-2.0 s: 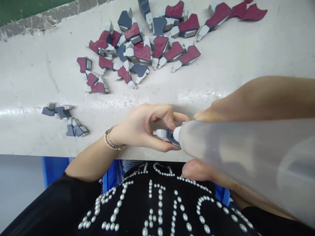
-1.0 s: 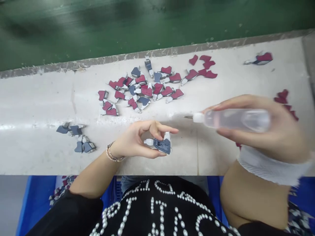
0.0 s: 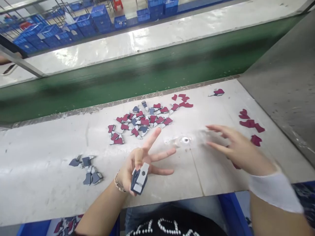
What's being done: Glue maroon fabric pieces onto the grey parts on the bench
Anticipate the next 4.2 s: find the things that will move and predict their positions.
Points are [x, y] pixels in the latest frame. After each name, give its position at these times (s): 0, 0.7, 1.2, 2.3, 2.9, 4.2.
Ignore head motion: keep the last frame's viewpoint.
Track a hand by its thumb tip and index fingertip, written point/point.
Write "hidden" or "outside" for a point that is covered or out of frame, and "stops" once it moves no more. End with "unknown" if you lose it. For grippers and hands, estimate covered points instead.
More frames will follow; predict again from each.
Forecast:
grey and white plastic part: [140, 179] [127, 196] [168, 169] [173, 170] [173, 176] [177, 186]
maroon fabric piece: hidden [224, 134] [201, 177] [174, 173] [175, 180] hidden
left hand: [137, 191]/[144, 169] [130, 229]/[138, 185] [174, 173]/[165, 169] [179, 179]/[172, 173] [181, 185]/[174, 180] [175, 184]/[171, 181]
right hand: [206, 141]/[205, 127] [222, 137]/[219, 132] [201, 179]/[200, 180] [178, 173]/[184, 174] [176, 176]/[177, 179] [185, 191]/[170, 179]

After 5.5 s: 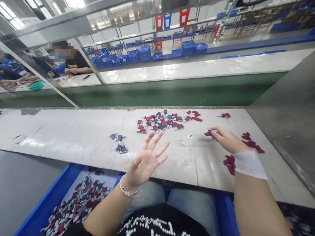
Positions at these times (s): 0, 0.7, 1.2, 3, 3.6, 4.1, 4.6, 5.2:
clear glue bottle: [188, 140] [188, 140] [188, 140] [188, 140] [191, 142] [204, 129] [196, 133] [190, 134]
grey and white plastic part: [209, 134] [191, 126] stops
maroon fabric piece: [208, 133] [192, 125] stops
grey and white plastic part: [124, 149] [124, 149] [124, 149] [123, 149] [141, 152] [153, 128] [169, 147] [177, 151]
left hand: [144, 154]/[156, 133] [155, 137]/[186, 128] [158, 178]/[188, 154] [126, 144]/[120, 140] [143, 151]/[141, 149] [151, 123]/[161, 127] [167, 141]/[171, 139] [176, 148]/[177, 144]
right hand: [206, 130]/[206, 131] [205, 154]/[205, 163] [203, 162]/[202, 172] [185, 145]/[191, 137] [188, 144]/[189, 139] [201, 134]/[199, 125] [198, 132]/[191, 136] [179, 139]/[185, 136]

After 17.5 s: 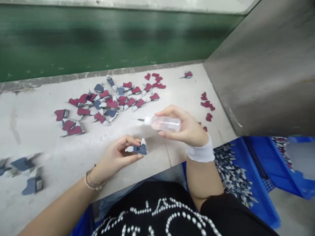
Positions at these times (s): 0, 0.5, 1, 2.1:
clear glue bottle: [164, 124] [144, 131] [148, 124] [148, 124]
grey and white plastic part: [139, 149] [137, 151] [138, 154] [131, 171]
left hand: [143, 156]/[140, 148] [140, 157]/[132, 151] [141, 162]/[137, 153] [135, 177]/[130, 166]
right hand: [160, 134]/[157, 117] [142, 137]/[142, 127] [187, 121]/[191, 116] unknown

